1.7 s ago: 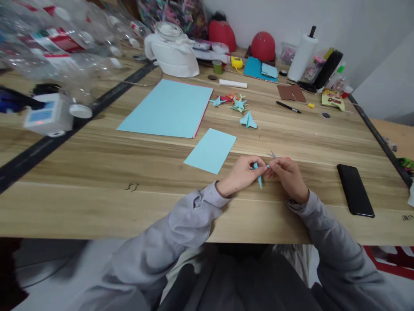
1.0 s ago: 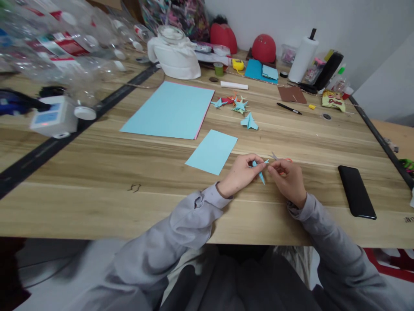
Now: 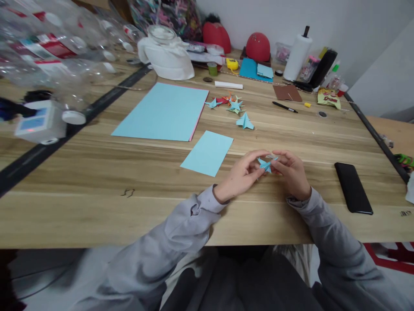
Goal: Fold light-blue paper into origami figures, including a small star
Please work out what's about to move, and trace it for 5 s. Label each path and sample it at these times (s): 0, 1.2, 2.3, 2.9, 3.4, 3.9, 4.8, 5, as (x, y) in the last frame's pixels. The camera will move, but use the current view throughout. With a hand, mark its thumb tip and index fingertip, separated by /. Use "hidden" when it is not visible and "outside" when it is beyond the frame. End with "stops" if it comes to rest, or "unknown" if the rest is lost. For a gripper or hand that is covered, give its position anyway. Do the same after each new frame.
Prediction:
light-blue origami figure: (265, 165) (260, 165) (258, 165) (258, 161) (258, 164) (254, 165) stops
left hand: (269, 170)/(269, 156) (266, 169)/(269, 164) (272, 170)/(266, 166) (265, 165)/(263, 161) (269, 168)/(266, 164) (270, 173)/(262, 169) (271, 169)/(263, 170) (272, 176)/(266, 172)
right hand: (269, 161)/(272, 154) (263, 168)/(264, 169) (266, 167)/(265, 172) (269, 167)/(269, 174) (266, 167)/(265, 170) (263, 168)/(265, 173) (265, 171)/(266, 173) (264, 172)/(266, 173)

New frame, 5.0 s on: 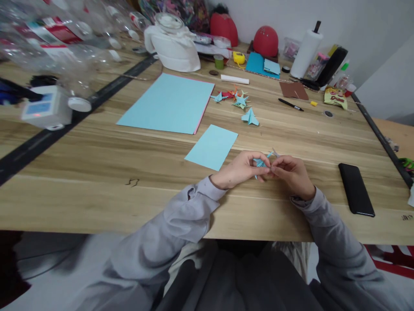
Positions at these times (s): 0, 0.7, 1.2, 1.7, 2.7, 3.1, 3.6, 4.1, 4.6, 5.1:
left hand: (277, 173)/(270, 169) (277, 166)/(268, 165) (273, 163)/(266, 163) (271, 163)/(267, 161) (268, 164)/(267, 160) (268, 164)/(267, 160) (268, 164)/(266, 160) (268, 161)/(267, 159) (267, 161)/(265, 158) (271, 163)/(270, 159)

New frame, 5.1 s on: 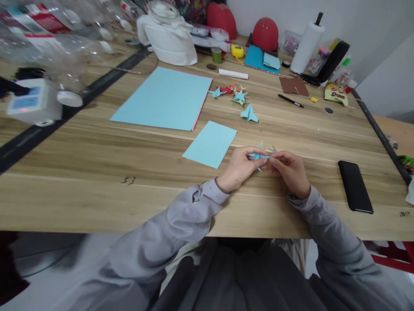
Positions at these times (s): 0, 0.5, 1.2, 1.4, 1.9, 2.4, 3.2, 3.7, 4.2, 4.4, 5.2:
light-blue origami figure: (258, 156) (263, 158) (258, 160) (258, 160) (257, 161) stops
left hand: (271, 161)/(269, 156) (257, 163)/(270, 152) (269, 162)/(271, 160) (268, 163)/(270, 161) (275, 163)/(268, 162) (273, 169)/(269, 167) (272, 168)/(264, 166) (270, 166)/(270, 168) (274, 163)/(264, 167) (273, 165)/(263, 166) (271, 164)/(269, 161)

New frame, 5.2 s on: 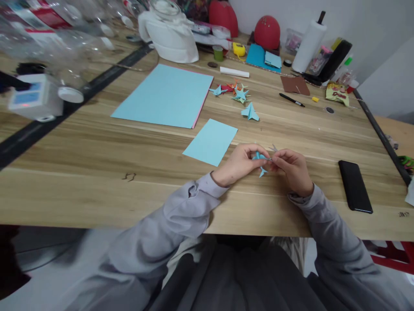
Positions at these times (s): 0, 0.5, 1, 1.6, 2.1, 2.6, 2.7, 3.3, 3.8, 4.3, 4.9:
left hand: (271, 162)/(269, 159) (268, 159)/(267, 157) (268, 162)/(267, 159) (266, 160)/(267, 161) stops
right hand: (271, 157)/(272, 161) (269, 161)/(269, 159) (268, 162)/(269, 162) (267, 160)/(269, 161) (267, 161)/(268, 162) (268, 160)/(269, 163) (269, 159)/(269, 164) (269, 159)/(269, 164) (267, 157)/(270, 161) (269, 161)/(263, 159) (269, 159)/(265, 159)

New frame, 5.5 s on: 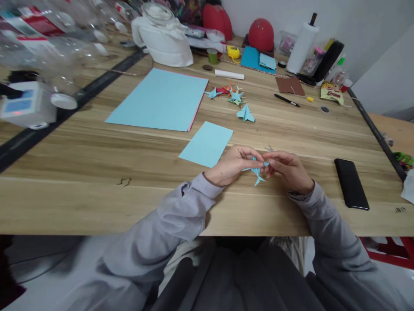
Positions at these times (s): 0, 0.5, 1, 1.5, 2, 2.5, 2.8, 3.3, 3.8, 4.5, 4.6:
right hand: (269, 162)/(261, 158) (268, 165)/(264, 162) (265, 168)/(267, 169) (269, 163)/(272, 165) (266, 167)/(267, 171) (266, 165)/(266, 171) (265, 166)/(266, 171) (263, 166)/(265, 171) (265, 165)/(266, 170) stops

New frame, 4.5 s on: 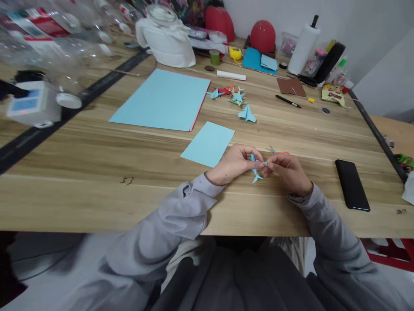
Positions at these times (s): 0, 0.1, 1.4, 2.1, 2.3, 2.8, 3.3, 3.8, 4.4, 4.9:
light-blue origami figure: (255, 168) (255, 168) (255, 166) (261, 154) (263, 154) (271, 149) (270, 150) (267, 154) (267, 158) (267, 152)
right hand: (266, 163)/(266, 168) (267, 162)/(267, 167) (268, 159)/(269, 164) (262, 162)/(268, 161) (266, 160)/(267, 159) (276, 153)/(273, 154) (274, 154)/(272, 156) (272, 155)/(268, 158) (271, 156)/(268, 158) (273, 157)/(281, 142)

